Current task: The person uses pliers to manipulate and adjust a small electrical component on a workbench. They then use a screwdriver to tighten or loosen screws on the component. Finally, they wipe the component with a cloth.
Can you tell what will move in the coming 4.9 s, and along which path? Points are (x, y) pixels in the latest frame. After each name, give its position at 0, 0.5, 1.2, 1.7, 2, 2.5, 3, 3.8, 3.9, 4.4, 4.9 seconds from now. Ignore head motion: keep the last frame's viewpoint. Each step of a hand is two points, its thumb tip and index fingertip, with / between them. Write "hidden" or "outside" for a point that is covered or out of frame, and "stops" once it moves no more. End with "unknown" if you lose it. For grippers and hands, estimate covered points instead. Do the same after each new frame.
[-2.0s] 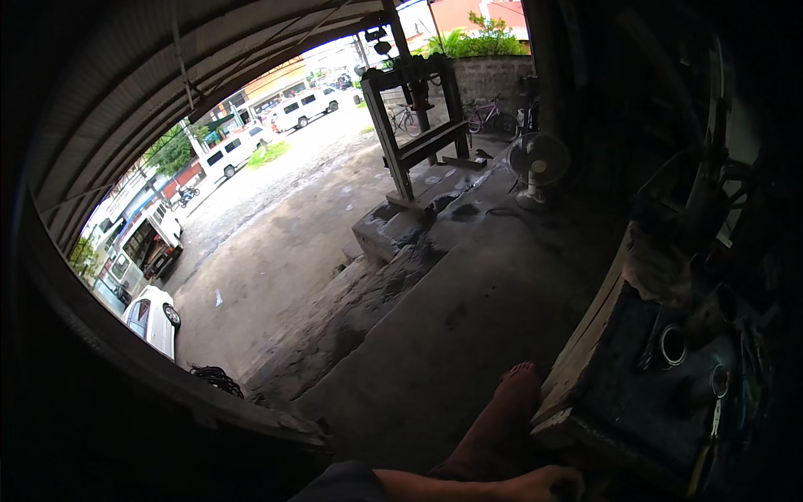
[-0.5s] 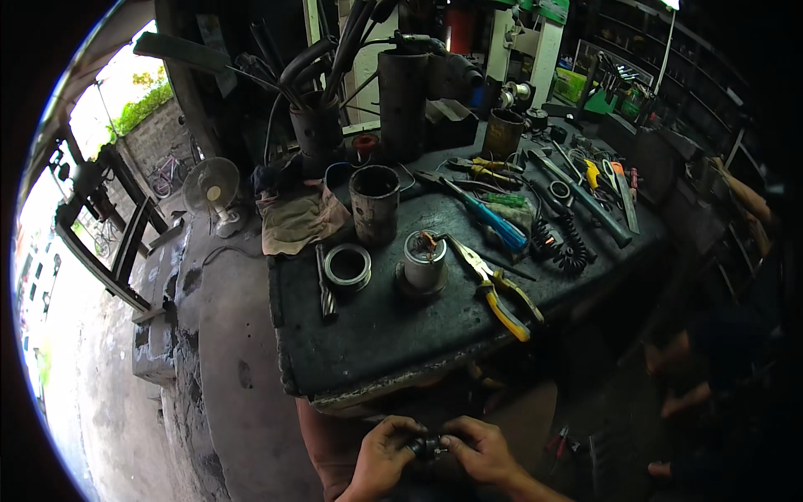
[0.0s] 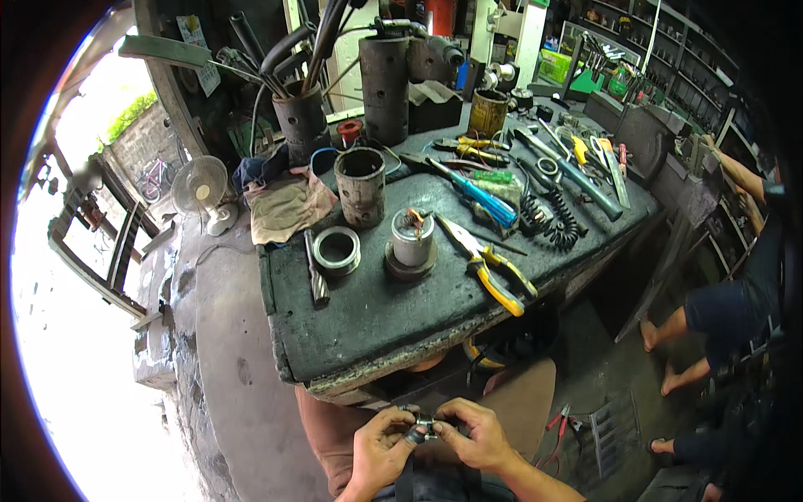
black solenoid cap with copper terminals: (422, 429) (407, 423) (409, 408) (399, 389) (378, 385) (373, 388) (377, 390) (382, 394) (381, 394) (383, 395) (389, 396)
yellow-handled long-nose pliers: (484, 260) (484, 260) (482, 256) (520, 377) (480, 413) (469, 402) (467, 407) (467, 409) (466, 408) (468, 410) (470, 428)
left hand: (420, 429)/(414, 416) (391, 415)/(405, 409) (384, 393)/(404, 393) (377, 373)/(395, 370) (366, 370)/(371, 364) (365, 377)/(362, 368) (369, 380)/(365, 374) (375, 383)/(371, 378) (373, 380)/(371, 379) (378, 384)/(373, 381) (398, 401)/(390, 390)
right hand: (433, 426)/(437, 416) (514, 410)/(522, 394) (492, 289)/(506, 274) (505, 423)/(509, 391) (487, 446)/(486, 418) (492, 433)/(486, 401) (487, 434)/(485, 409) (488, 434)/(486, 412) (488, 434)/(487, 412) (488, 430)/(487, 411) (488, 465)/(481, 449)

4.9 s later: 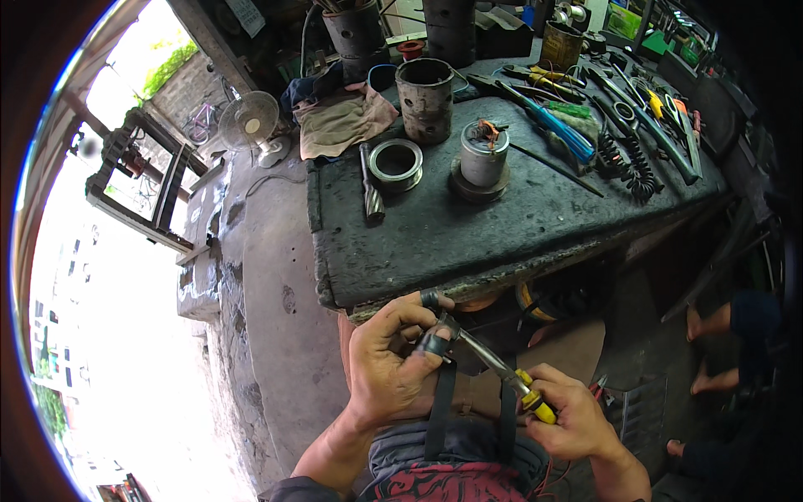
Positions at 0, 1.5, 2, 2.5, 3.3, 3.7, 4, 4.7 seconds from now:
black solenoid cap with copper terminals: (439, 334) (442, 368) (444, 370) (439, 360) (441, 367) stops
yellow-handled long-nose pliers: (519, 383) (533, 361) (539, 360) (498, 386) (514, 375) (535, 363) stops
left hand: (448, 340)/(441, 327) (437, 317)/(456, 357) (446, 325)/(458, 366) (419, 315)/(440, 338) (422, 312)/(442, 347) (414, 309)/(451, 352) (417, 312)/(450, 351) (422, 314)/(452, 360)
right hand: (528, 427)/(524, 408) (545, 374)/(549, 361) (555, 360)/(555, 354) (487, 400)/(496, 382) (513, 384)/(514, 364) (543, 362)/(536, 344) (533, 375)/(532, 359) (543, 364)/(532, 344)

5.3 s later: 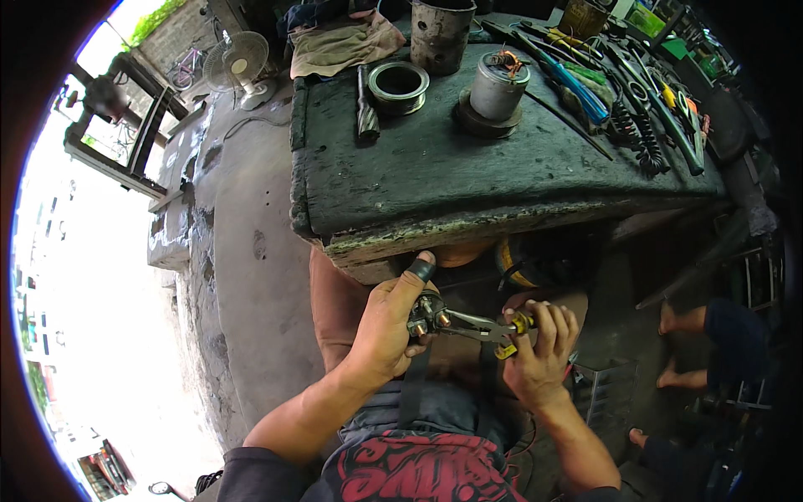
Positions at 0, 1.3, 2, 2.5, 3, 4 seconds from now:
yellow-handled long-nose pliers: (504, 334) (503, 336) (494, 353) (495, 353) (495, 353) (486, 371)
left hand: (413, 253)/(435, 303) (423, 264)/(433, 301) (403, 266)/(417, 277) (402, 269)/(416, 275) (408, 274)/(419, 277) (404, 272)/(424, 273)
right hand: (512, 340)/(510, 315) (508, 349)/(508, 328) (494, 389)/(503, 357) (495, 389)/(504, 357) (500, 388)/(508, 356) (479, 403)/(490, 379)

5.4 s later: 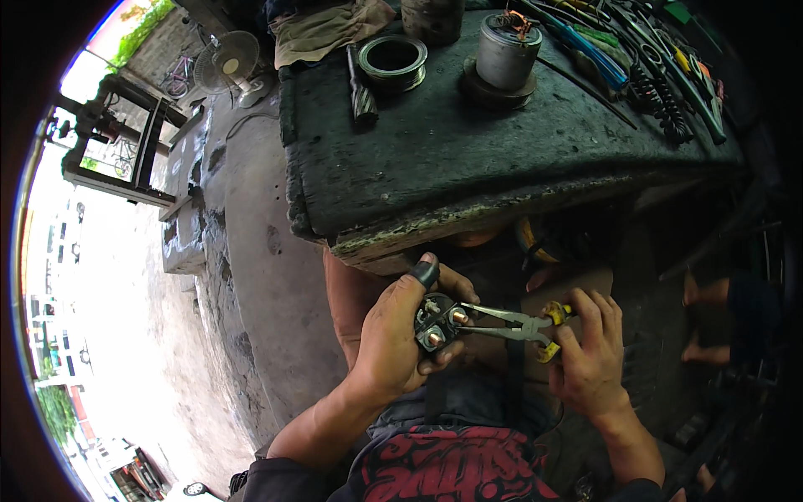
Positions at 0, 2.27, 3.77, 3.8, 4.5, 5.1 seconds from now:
black solenoid cap with copper terminals: (439, 323) (442, 306) (441, 314) (441, 314) (437, 289) (445, 304)
left hand: (413, 255)/(462, 296) (407, 241)/(454, 276) (393, 246)/(461, 288) (391, 247)/(460, 286) (389, 224)/(454, 258) (417, 230)/(464, 282)
right hand: (551, 351)/(555, 327) (540, 351)/(552, 333) (542, 346)/(550, 306) (540, 346)/(549, 306) (516, 346)/(545, 318) (534, 338)/(556, 317)

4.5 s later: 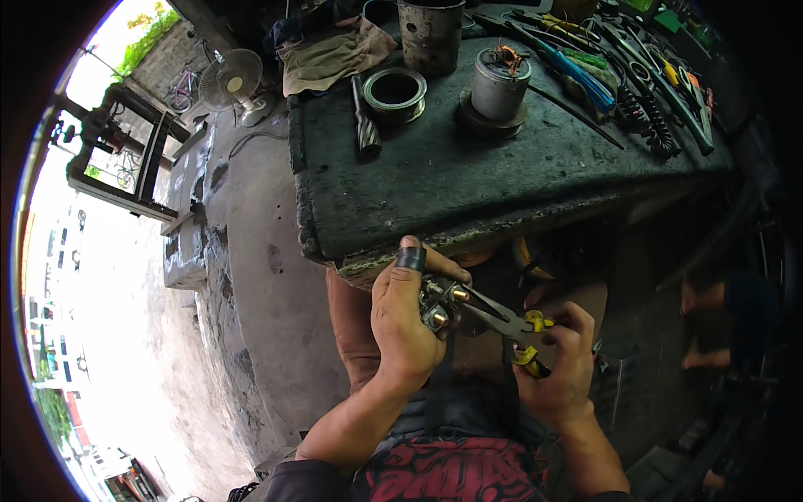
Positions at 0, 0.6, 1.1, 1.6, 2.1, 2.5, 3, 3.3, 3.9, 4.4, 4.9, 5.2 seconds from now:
black solenoid cap with copper terminals: (440, 304) (448, 318) (450, 319) (452, 317) (451, 312) (455, 314) (458, 313) (459, 310) (466, 306) (467, 301) (464, 294) (447, 297)
left hand: (396, 245)/(456, 275) (422, 250)/(465, 297) (423, 250)/(470, 298) (430, 252)/(466, 297) (421, 253)/(455, 268) (421, 258)/(452, 256) (414, 255)/(449, 252) (413, 254)/(446, 250) (415, 250)/(450, 255) (415, 247)/(448, 250) (412, 260)/(443, 255) (391, 246)/(430, 252)
right hand: (514, 358)/(541, 330) (532, 349)/(551, 329) (534, 351)/(551, 334) (551, 356)/(560, 311) (552, 347)/(552, 311) (552, 353)/(553, 317) (550, 352)/(553, 314) (548, 352)/(552, 313) (545, 352)/(552, 311) (545, 351)/(553, 311) (537, 354)/(546, 313) (534, 353)/(548, 293)

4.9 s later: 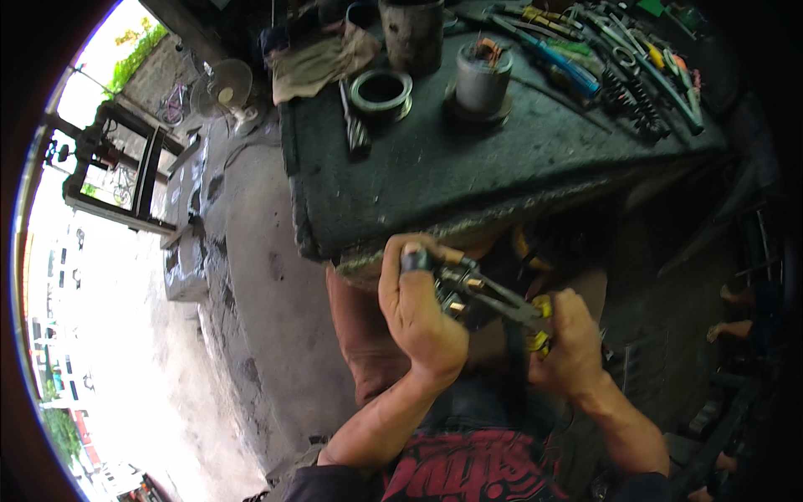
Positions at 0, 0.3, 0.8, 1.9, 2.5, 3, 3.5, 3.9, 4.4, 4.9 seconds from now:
black solenoid cap with copper terminals: (457, 290) (439, 293) (400, 308) (388, 298) (392, 269) (349, 280) (391, 281) (442, 242) (435, 227) (439, 200)
yellow-handled long-nose pliers: (533, 320) (532, 318) (625, 153) (580, 109) stops
black tool with coiled cord: (634, 104) (634, 104) (634, 104) (634, 104) (634, 104) (634, 104) (634, 104) (626, 107) (653, 106) (630, 113)
left hand: (403, 259)/(433, 252) (381, 246)/(420, 250) (341, 248)/(397, 267) (334, 238)/(394, 258) (374, 275)/(400, 220) (356, 300)/(362, 244) (398, 296)/(398, 234) (466, 278)/(445, 200) (457, 267)/(417, 190) (440, 236)/(418, 167)
right hand: (537, 347)/(543, 305) (533, 346)/(544, 285) (619, 186)/(639, 140) (564, 330)/(566, 312) (551, 361)/(557, 359) (623, 196)/(631, 182) (564, 151)/(584, 135) (628, 77)/(633, 77) (675, 56)/(675, 39) (540, 191)/(513, 139)

